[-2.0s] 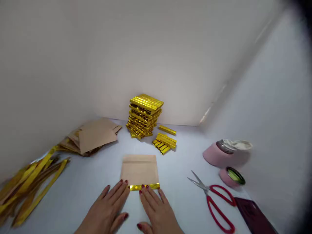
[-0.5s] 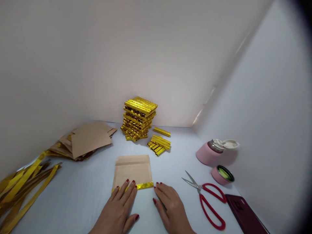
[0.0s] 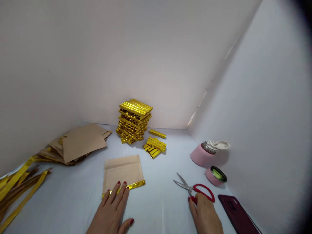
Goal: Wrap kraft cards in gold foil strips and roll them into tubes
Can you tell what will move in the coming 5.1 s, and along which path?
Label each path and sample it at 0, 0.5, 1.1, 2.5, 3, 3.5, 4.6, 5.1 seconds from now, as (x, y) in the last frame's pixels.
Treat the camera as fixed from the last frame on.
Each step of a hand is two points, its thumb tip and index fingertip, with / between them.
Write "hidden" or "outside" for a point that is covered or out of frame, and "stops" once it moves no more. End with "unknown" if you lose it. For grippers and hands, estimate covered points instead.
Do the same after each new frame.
red-handled scissors: (196, 194) (162, 184) (162, 185) hidden (159, 182) (160, 183) (156, 183) (156, 183)
left hand: (130, 215)/(131, 189) (129, 216)/(131, 189) (135, 191)/(134, 196) (140, 191)/(148, 183) (142, 204)/(147, 180) stops
right hand: (193, 197)/(193, 203) (164, 190)/(155, 182) (165, 193)/(155, 184) unknown

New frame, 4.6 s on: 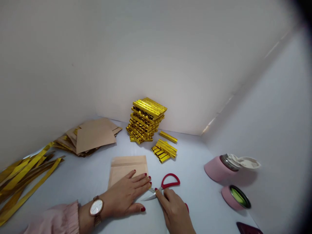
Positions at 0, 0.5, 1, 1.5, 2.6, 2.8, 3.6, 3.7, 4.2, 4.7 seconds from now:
red-handled scissors: (164, 192) (163, 192) (163, 193) (160, 192) (157, 194) (157, 194) (154, 190) (154, 190) (152, 191) (152, 193)
left hand: (147, 212)/(154, 186) (146, 212)/(155, 186) (136, 199)/(146, 186) (136, 206)/(146, 185) (136, 204)/(146, 186) (131, 206)/(142, 187) unknown
right hand: (164, 199)/(155, 191) (165, 202)/(154, 191) (165, 201)/(155, 192) (163, 202)/(153, 192) (160, 205)/(149, 195) (160, 204)/(150, 195) (155, 199)/(147, 191) (156, 199)/(147, 192) (154, 201)/(145, 192) (153, 204)/(144, 195)

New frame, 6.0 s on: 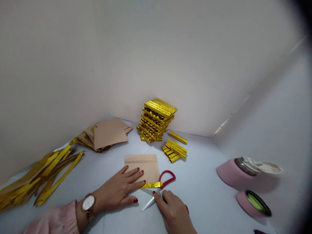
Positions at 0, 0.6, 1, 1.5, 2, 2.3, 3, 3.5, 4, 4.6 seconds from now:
red-handled scissors: (162, 192) (160, 191) (157, 191) (157, 192) (153, 191) (152, 190) (155, 189) (156, 187) (155, 189) (150, 189)
right hand: (165, 203)/(154, 194) (162, 201)/(152, 192) (158, 200)/(149, 193) (160, 203)/(150, 193) (156, 200)/(145, 191) (153, 200)/(143, 191) (157, 198)/(147, 191) (158, 194)/(149, 189) (158, 199)/(147, 191) (152, 199)/(142, 191)

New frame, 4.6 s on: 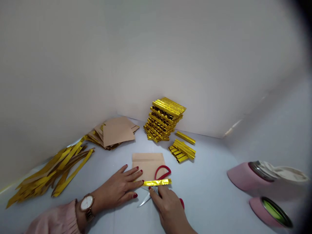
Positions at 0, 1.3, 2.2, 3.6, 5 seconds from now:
red-handled scissors: (157, 188) (157, 188) (154, 190) (150, 188) (220, 201)
left hand: (138, 196)/(147, 183) (132, 183)/(140, 184) (134, 182)/(141, 184) (133, 186)/(143, 184) (135, 186)/(140, 182)
right hand: (159, 198)/(150, 189) (162, 198)/(150, 190) (158, 199)/(148, 191) (151, 196)/(142, 189) (214, 207)/(210, 195)

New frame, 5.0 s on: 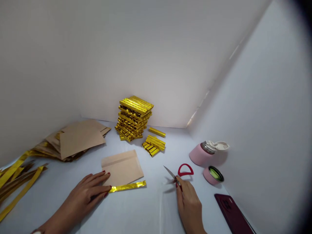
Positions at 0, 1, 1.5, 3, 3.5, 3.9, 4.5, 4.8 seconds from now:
red-handled scissors: (180, 180) (184, 193) (196, 185) (191, 180) (191, 186) (189, 184) stops
gold-backed kraft card: (122, 168) (122, 168) (122, 168) (122, 168) (122, 168) (121, 172) (119, 175) (119, 175)
gold foil strip: (126, 187) (126, 189) (127, 189) (126, 190) (127, 190) (123, 191) (12, 179) outside
left hand: (107, 193)/(113, 186) (106, 194)/(112, 186) (107, 192)/(113, 187) (105, 192)/(112, 187) (105, 191)/(113, 187) (102, 183)/(107, 184) outside/(8, 184) outside
right hand: (178, 187)/(176, 178) (183, 180)/(182, 186) (196, 178)/(192, 174) (192, 176)/(188, 171) (189, 177)/(186, 179) (146, 184)/(139, 173) (141, 187)/(134, 176) (142, 186)/(135, 176)

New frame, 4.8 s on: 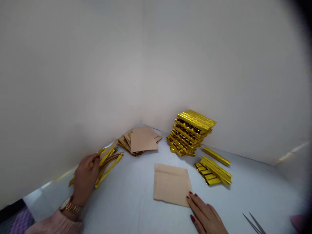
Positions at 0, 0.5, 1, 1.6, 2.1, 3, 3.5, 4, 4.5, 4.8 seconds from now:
gold-backed kraft card: (173, 185) (173, 185) (182, 203) (182, 198) stops
left hand: (99, 156)/(101, 153) (169, 215)/(177, 201) (174, 222)/(180, 215) (168, 206)/(169, 214) (165, 202)/(166, 206) (162, 201)/(171, 195) (171, 224)/(178, 217) outside/(178, 219) outside/(176, 218) outside/(170, 212)
right hand: (194, 216)/(188, 199) (200, 231)/(189, 212) outside/(186, 223) (204, 231)/outside (201, 226)/outside (201, 225)/outside (202, 227)/outside outside/(181, 215) outside/(185, 227) outside/(191, 232)

